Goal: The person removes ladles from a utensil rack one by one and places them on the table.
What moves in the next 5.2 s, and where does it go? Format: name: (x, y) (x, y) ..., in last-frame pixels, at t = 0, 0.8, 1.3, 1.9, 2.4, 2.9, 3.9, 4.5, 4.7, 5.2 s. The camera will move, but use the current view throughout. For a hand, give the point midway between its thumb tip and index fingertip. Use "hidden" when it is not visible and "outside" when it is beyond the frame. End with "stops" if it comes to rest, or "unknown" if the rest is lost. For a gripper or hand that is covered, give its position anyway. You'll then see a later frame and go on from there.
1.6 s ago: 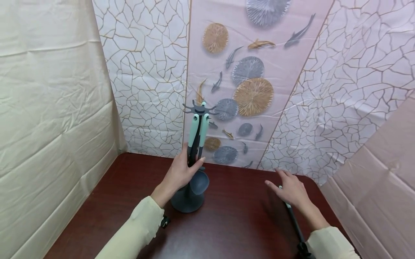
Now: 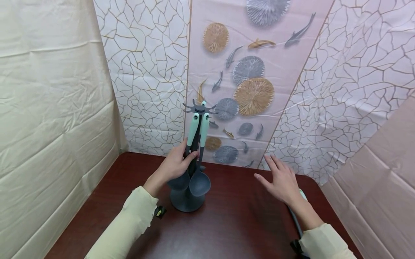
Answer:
deep dark ladle with mint handle: (202, 153) (202, 155) (199, 152) (197, 152) (195, 152) (194, 151) (187, 151) (188, 153) (191, 154) (192, 156)
right hand: (263, 164) (253, 158) (249, 156) (250, 158) (249, 158) (241, 152) (224, 143) (212, 136) (210, 135) (208, 137)

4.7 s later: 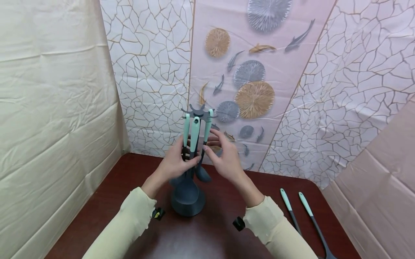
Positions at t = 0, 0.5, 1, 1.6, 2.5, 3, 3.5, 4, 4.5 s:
left hand: (201, 148) (201, 150) (199, 156) stops

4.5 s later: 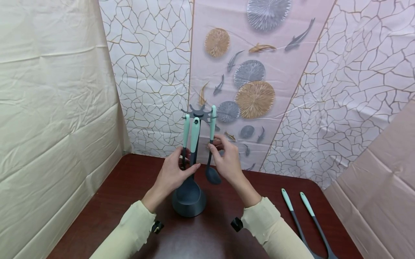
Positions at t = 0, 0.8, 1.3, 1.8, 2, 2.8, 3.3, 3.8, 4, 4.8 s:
dark ladle with mint handle: (211, 145) (218, 143) (218, 143) (219, 143) (220, 143) (225, 142) (229, 142) (234, 142) (236, 143) (242, 145)
right hand: (213, 141) (219, 139) (220, 138) (221, 138) (222, 138) (227, 137) (232, 136) (238, 136) (239, 136) (245, 137)

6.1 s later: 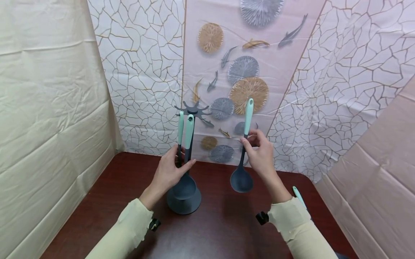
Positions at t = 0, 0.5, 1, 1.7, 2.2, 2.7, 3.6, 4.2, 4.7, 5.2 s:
dark ladle with mint handle: (244, 145) (246, 148) (248, 150) (252, 155) (253, 159) (256, 163) (259, 172) (261, 179) (262, 184) (265, 190)
right hand: (247, 136) (249, 139) (251, 140) (254, 144) (255, 148) (258, 153) (261, 161) (262, 167) (264, 172) (266, 177)

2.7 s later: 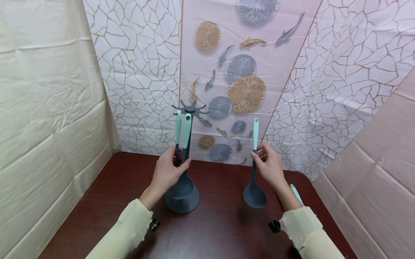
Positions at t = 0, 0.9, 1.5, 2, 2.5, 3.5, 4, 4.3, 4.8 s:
dark ladle with mint handle: (254, 162) (256, 170) (259, 177) (260, 183) (262, 188) (266, 198) (266, 201) (266, 203) (267, 206)
right hand: (256, 151) (259, 159) (260, 165) (261, 170) (263, 175) (265, 185) (265, 188) (265, 190) (266, 193)

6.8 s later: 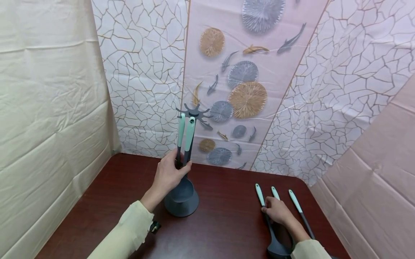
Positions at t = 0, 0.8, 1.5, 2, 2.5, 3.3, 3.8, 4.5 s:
right hand: (267, 208) (267, 208) (267, 208) (267, 208) (268, 209) (268, 209) (268, 210) (266, 196)

